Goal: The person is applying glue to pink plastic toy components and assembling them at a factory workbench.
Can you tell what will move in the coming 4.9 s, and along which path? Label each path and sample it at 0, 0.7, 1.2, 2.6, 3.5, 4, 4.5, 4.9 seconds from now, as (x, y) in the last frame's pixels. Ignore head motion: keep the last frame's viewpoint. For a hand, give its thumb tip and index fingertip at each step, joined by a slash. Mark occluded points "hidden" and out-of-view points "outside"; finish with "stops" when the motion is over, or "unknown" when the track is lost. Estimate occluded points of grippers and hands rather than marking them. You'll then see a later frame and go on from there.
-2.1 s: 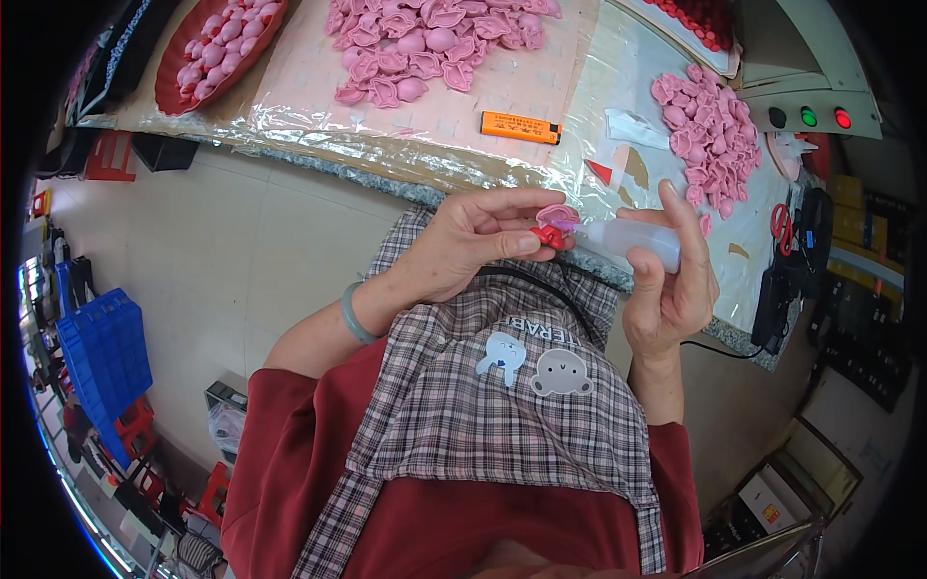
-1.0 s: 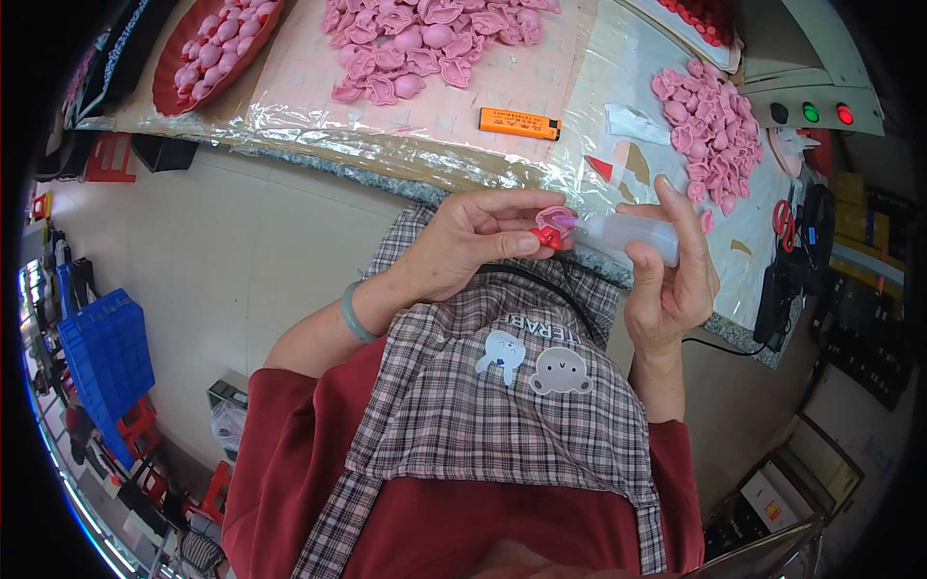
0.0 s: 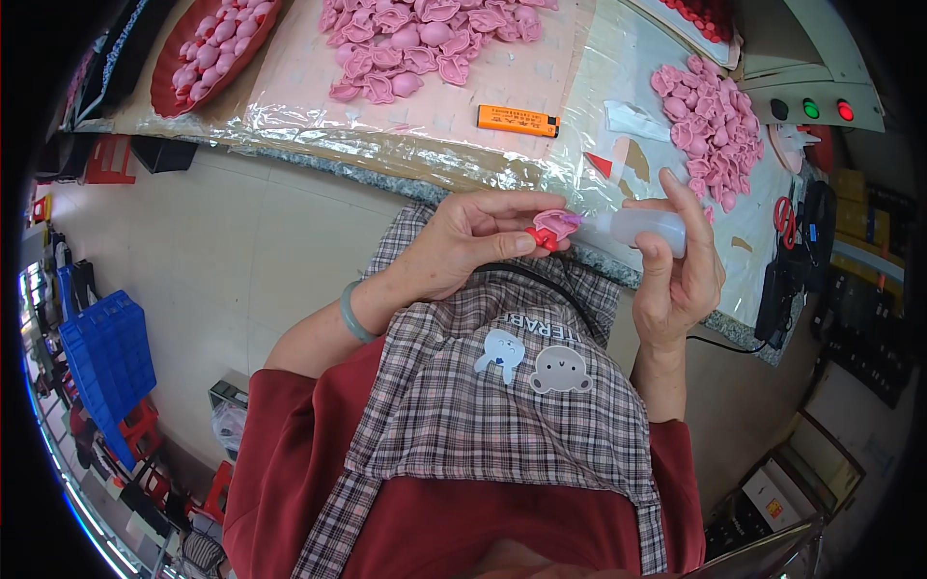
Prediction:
pink toy shell with red feet: (553, 227) (552, 224) (551, 221) (540, 203) stops
right hand: (637, 230)/(667, 174) (652, 223)/(676, 171) (647, 229)/(677, 180) (633, 235)/(679, 194) (627, 237)/(662, 190) (625, 233)/(655, 185) (624, 225)/(654, 178) (614, 226)/(645, 178)

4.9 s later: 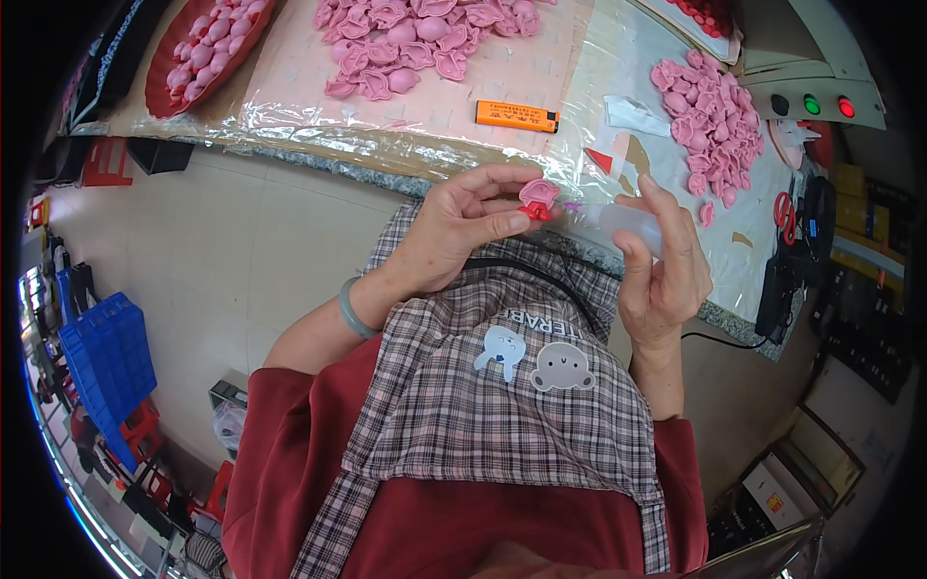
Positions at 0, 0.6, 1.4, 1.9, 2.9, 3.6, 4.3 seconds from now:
translucent glue bottle with purple nozzle: (626, 223) (639, 222) (621, 227) (618, 220) (614, 208) (609, 206) (554, 78)
right hand: (616, 223)/(647, 175) (647, 223)/(665, 171) (615, 227)/(642, 176) unknown

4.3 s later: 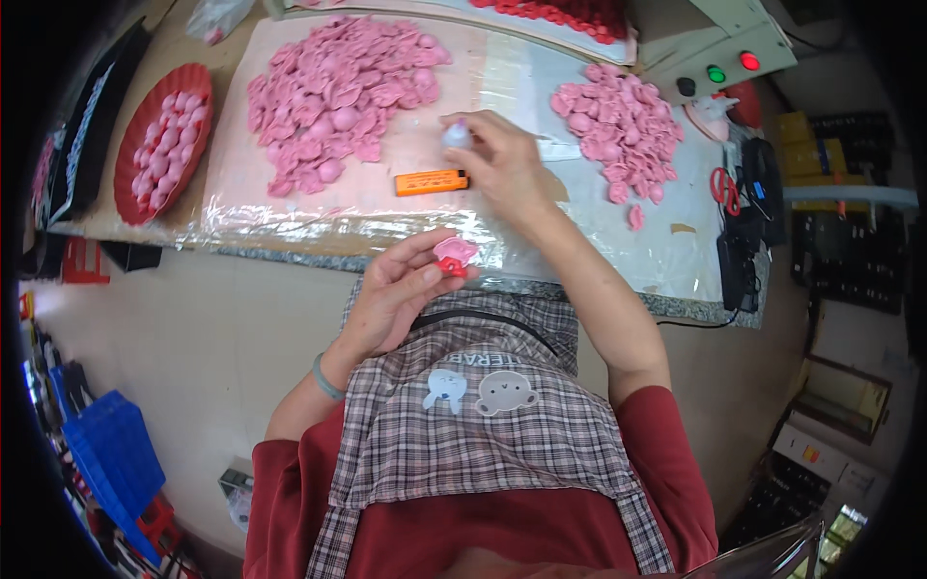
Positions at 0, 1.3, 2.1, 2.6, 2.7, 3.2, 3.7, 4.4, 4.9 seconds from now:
pink toy shell with red feet: (455, 256) (468, 267) (471, 267) (471, 266) (470, 267) (478, 270) stops
pink plastic half shell: hidden (583, 218) (574, 219) (575, 218) (576, 220) (577, 225) (554, 219) hidden hidden
left hand: (437, 267)/(454, 231) (446, 272)/(468, 241) (449, 269)/(470, 241) (451, 268)/(471, 240) (450, 269)/(471, 241) (458, 269)/(479, 245) stops
right hand: (454, 153)/(453, 123) (589, 199)/(583, 195) (579, 223)/(580, 208) (576, 229)/(581, 204) (576, 229)/(582, 208) (572, 238)/(578, 207) (558, 236)/(552, 195) (596, 172)/(590, 153) (629, 214)/(633, 206)

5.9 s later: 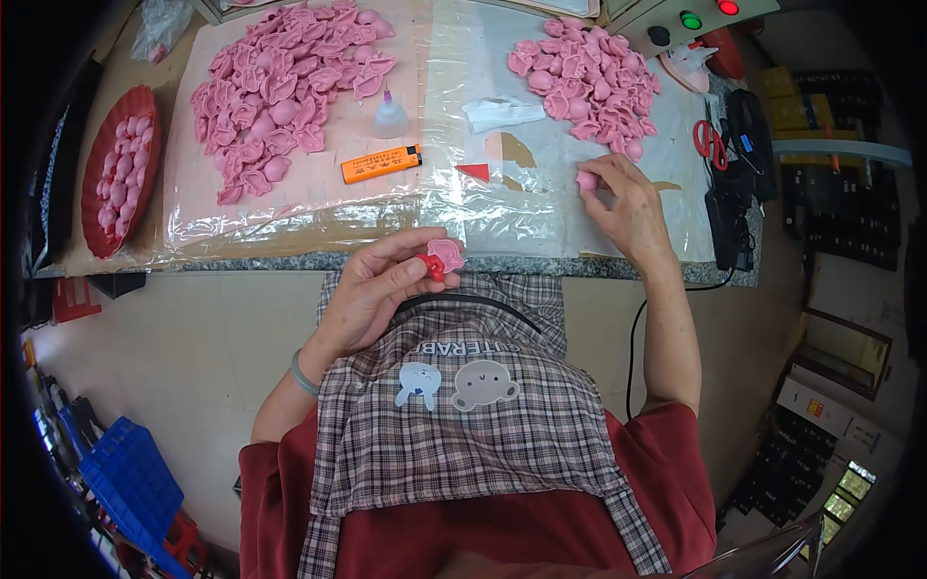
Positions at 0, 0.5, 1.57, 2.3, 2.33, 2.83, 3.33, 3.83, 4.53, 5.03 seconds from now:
pink toy shell with red feet: (442, 258) (458, 255) (453, 259) (450, 248) (449, 249) (456, 242) (457, 258) (463, 264) (439, 248) (433, 251)
pink plastic half shell: (587, 181) (492, 241) (461, 247) (458, 236) (457, 237) (460, 230) (458, 246) (465, 253) (446, 238) (447, 249)
left hand: (419, 259)/(440, 228) (443, 263)/(461, 227) (449, 267)/(453, 232) (437, 248)/(445, 219) (438, 249)/(446, 221) (439, 253)/(443, 223) (436, 255)/(438, 235) (438, 266)/(441, 255) (438, 261)/(437, 224) (439, 271)/(444, 227)
right hand: (593, 192)/(589, 164) (498, 257)/(493, 221) (470, 266)/(460, 245) (462, 253)/(450, 218) (464, 252)/(450, 218) (463, 247)/(451, 216) (465, 263)/(454, 229) (462, 276)/(455, 238) (459, 263)/(445, 227) (456, 259)/(457, 242)

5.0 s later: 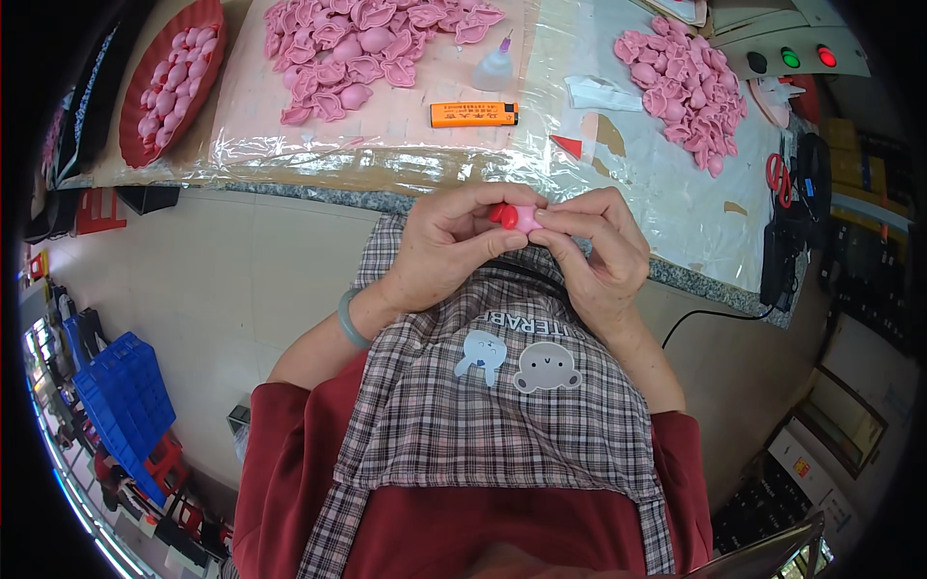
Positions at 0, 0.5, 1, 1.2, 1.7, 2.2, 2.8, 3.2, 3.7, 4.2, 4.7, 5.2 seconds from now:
left hand: (518, 239)/(533, 195) (517, 241)/(532, 205) (518, 237)/(532, 203) (519, 232)/(534, 197) (504, 215)/(514, 181) (511, 223)/(507, 196) (499, 194)/(514, 169) (517, 218)/(518, 171) (518, 216)/(532, 181) (518, 227)/(530, 198) stops
right hand: (537, 231)/(545, 214) (534, 234)/(543, 220) (536, 230)/(544, 217) (534, 227)/(545, 212) (517, 226)/(530, 179) (518, 226)/(524, 188) (520, 220)/(527, 179) (525, 230)/(528, 189) (548, 216)/(549, 195) (546, 217)/(548, 209) stops

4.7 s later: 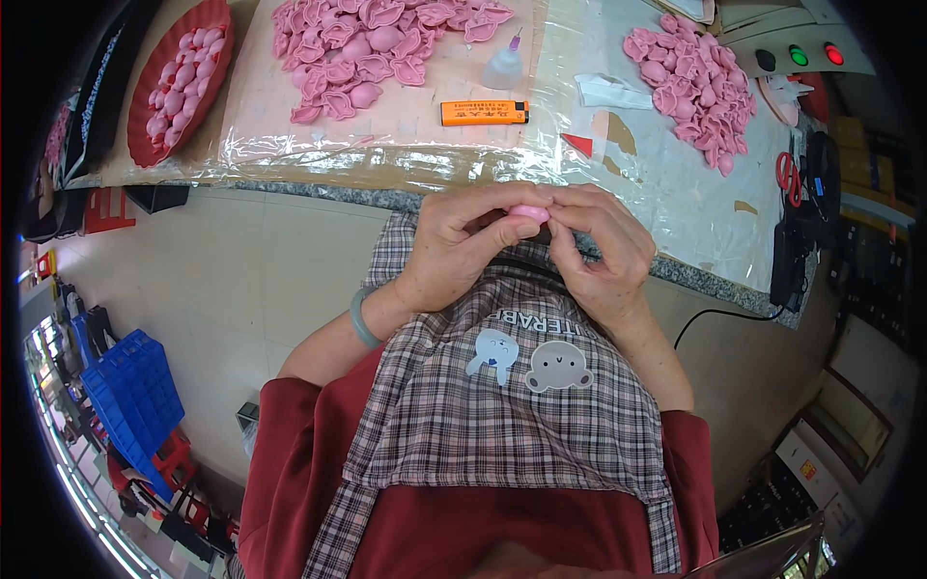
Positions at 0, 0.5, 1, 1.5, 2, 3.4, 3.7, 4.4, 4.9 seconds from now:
left hand: (529, 224)/(541, 195) (529, 224)/(541, 196) (529, 226)/(537, 186) (533, 225)/(538, 193) (532, 222)/(546, 188) (518, 236)/(521, 216) (519, 234)/(520, 216) (522, 230)/(524, 214) (520, 239)/(516, 201)
right hand: (556, 216)/(559, 210) (557, 213)/(559, 209) (555, 212)/(559, 202) (551, 212)/(555, 207) (563, 212)/(569, 201) (532, 237)/(546, 197) stops

